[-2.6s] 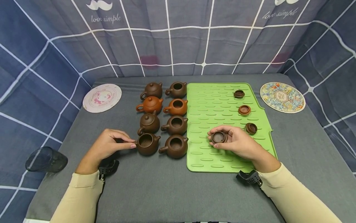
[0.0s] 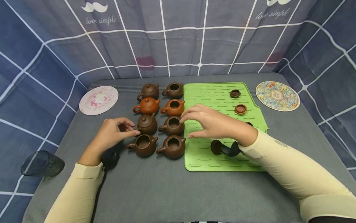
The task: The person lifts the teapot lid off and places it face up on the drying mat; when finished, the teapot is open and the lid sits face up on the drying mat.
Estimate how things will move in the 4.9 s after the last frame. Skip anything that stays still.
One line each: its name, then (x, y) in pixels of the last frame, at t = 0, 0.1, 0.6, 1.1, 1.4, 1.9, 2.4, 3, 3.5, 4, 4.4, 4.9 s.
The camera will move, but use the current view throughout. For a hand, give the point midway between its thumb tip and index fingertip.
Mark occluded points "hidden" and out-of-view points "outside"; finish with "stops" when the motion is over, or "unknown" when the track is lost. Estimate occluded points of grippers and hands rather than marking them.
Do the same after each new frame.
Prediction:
brown clay teapot lid: (145, 121) (145, 121) (143, 122) (143, 123) (143, 122) (142, 117) (176, 100) (209, 113) (210, 124) stops
right hand: (183, 131) (172, 128) (139, 120) (138, 121) (138, 122) (136, 115) (175, 98) (205, 114) (207, 126) (207, 127) (208, 127) (210, 124)

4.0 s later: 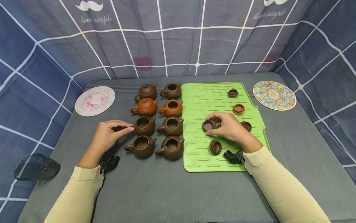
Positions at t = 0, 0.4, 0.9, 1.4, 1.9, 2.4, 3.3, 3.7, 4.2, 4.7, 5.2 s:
orange clay teapot lid: (146, 103) (146, 103) (146, 103) (146, 103) (146, 103) (146, 103) (145, 103) (145, 104) (145, 104) (144, 101) (152, 96)
left hand: (130, 128) (130, 128) (130, 128) (130, 127) (129, 124) (128, 107) (131, 108) stops
right hand: (206, 127) (206, 127) (209, 125) (206, 119) (193, 113) (161, 105) (141, 99) (139, 101) (140, 101) (139, 98) (149, 90)

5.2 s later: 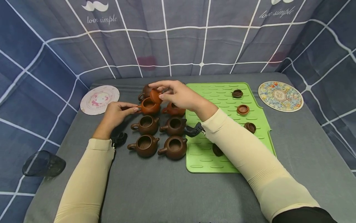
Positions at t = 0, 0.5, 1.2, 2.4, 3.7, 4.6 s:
orange clay teapot lid: (156, 96) (192, 87) (208, 98) (210, 107) hidden (209, 107)
left hand: (135, 107) (135, 107) (135, 107) (135, 108) (139, 97) (136, 94)
right hand: (152, 90) (190, 86) (204, 98) (209, 108) (166, 88) (143, 85)

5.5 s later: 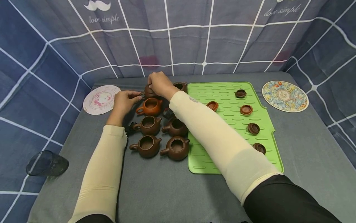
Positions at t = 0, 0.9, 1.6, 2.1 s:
brown clay teapot lid: (150, 89) (164, 76) (215, 80) (209, 91)
right hand: (146, 84) (163, 70) (210, 80) (205, 92)

